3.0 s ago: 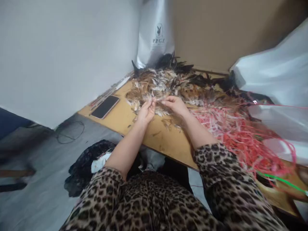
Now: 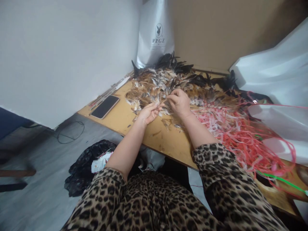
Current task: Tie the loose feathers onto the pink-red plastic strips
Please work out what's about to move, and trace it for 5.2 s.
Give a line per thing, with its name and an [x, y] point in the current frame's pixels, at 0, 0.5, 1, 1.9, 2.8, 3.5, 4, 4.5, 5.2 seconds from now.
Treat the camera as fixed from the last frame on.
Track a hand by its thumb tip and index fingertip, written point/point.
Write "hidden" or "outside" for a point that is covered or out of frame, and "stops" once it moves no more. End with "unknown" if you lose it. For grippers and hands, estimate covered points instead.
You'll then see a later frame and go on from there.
right hand: [170, 99]/[167, 98] [172, 96]/[171, 95] [161, 100]/[164, 102] [161, 101]/[162, 103] [167, 104]/[167, 106] [163, 97]/[167, 100] [163, 101]/[164, 102] stops

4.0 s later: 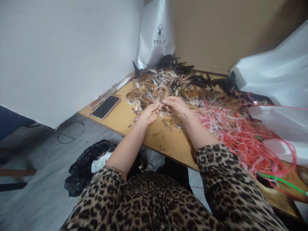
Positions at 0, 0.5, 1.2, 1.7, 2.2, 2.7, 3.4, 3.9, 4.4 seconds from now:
bunch of brown feathers: [157, 98] [158, 97] [159, 96] [164, 96] [153, 97] [150, 96] [154, 98] stops
left hand: [159, 105]/[160, 104] [161, 105]/[162, 105] [163, 104]/[162, 107] [166, 106]/[165, 108] [157, 100]/[158, 102] [153, 100]/[154, 101] [156, 102]/[158, 101] stops
right hand: [164, 101]/[164, 102] [163, 101]/[165, 103] [162, 102]/[164, 103] [164, 103]/[167, 105] [164, 100]/[164, 100] [161, 109]/[159, 105] [164, 97]/[165, 97] [158, 102]/[159, 103] [159, 103]/[160, 105]

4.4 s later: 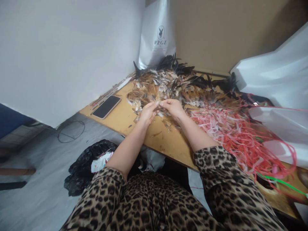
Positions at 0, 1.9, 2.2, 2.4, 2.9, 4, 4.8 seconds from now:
bunch of brown feathers: [156, 97] [168, 98] [168, 98] [164, 97] [162, 97] [167, 101] [167, 99]
pale pink plastic strip: hidden hidden hidden hidden [188, 121] [186, 100] [181, 105]
left hand: [159, 102]/[159, 104] [167, 108]/[167, 110] [167, 108]/[168, 111] [166, 106]/[166, 108] [164, 105]/[164, 106] [169, 109]/[171, 111] [168, 108]/[168, 108]

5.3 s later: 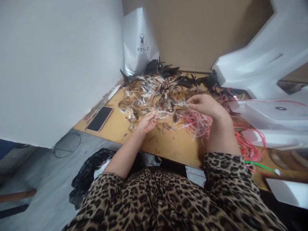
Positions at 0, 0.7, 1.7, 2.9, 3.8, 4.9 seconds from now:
bunch of brown feathers: [153, 107] [157, 109] [158, 113] [166, 111] [166, 117] [157, 116]
pale pink plastic strip: [168, 112] [162, 116] [161, 123] [162, 123] [159, 129] [158, 122]
left hand: [156, 114]/[155, 113] [158, 116]/[158, 116] [165, 123]/[162, 124] [163, 121]/[163, 122] [159, 125]/[159, 126] [157, 122]/[158, 121]
right hand: [187, 107]/[187, 106] [165, 113]/[165, 115] [163, 116]/[164, 118] [164, 116]/[165, 118] [159, 120]/[161, 121] [157, 117]/[160, 118]

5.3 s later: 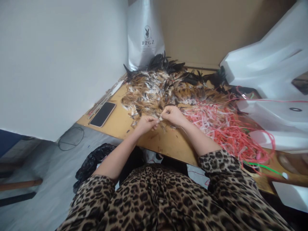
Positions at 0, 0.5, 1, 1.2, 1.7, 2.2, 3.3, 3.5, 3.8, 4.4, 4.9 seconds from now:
bunch of brown feathers: [158, 113] [159, 110] [156, 115] [156, 115] [154, 116] [154, 116] [154, 114] [153, 114] [152, 115] [150, 119] [150, 119]
pale pink plastic strip: [160, 119] [160, 119] [157, 124] [157, 124] [156, 124] stops
left hand: [161, 121]/[159, 123] [158, 118]/[160, 119] [157, 123]/[157, 123] [157, 124]/[156, 123] [158, 124]/[156, 123] [158, 125]/[157, 124] [156, 125]/[155, 124] [155, 124]/[154, 124] [155, 124]/[153, 123] stops
right hand: [162, 116]/[163, 116] [161, 118]/[162, 118] [158, 123]/[159, 124] [160, 124]/[161, 125] [157, 123]/[157, 124] [157, 119]/[156, 120] [158, 122]/[157, 124] [158, 122]/[157, 124] [157, 124]/[158, 125] [157, 123]/[155, 125] [157, 124]/[154, 125]

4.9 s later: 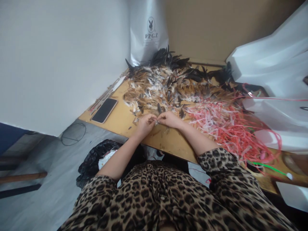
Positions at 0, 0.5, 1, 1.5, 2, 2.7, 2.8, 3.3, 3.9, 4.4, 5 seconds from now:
bunch of brown feathers: [152, 116] [149, 117] [150, 117] [153, 112] [165, 101] [172, 97] [170, 97] [169, 97] stops
pale pink plastic strip: [157, 120] [157, 120] [157, 119] [157, 118] [164, 110] [171, 107] [169, 107] [168, 107] stops
left hand: [155, 122]/[157, 119] [155, 122]/[156, 122] [154, 123]/[154, 124] [158, 118]/[155, 117] [162, 110]/[161, 107] [171, 106]/[170, 105] [170, 106]/[168, 107] [169, 106]/[169, 107] [169, 107]/[169, 109] [168, 105]/[167, 105] [167, 105]/[165, 105]
right hand: [159, 121]/[157, 122] [161, 120]/[160, 120] [162, 118]/[161, 119] [160, 116]/[159, 117] [171, 101]/[170, 103] [171, 101]/[174, 104] [170, 102]/[172, 105] [170, 103]/[171, 104] [170, 103]/[172, 107] stops

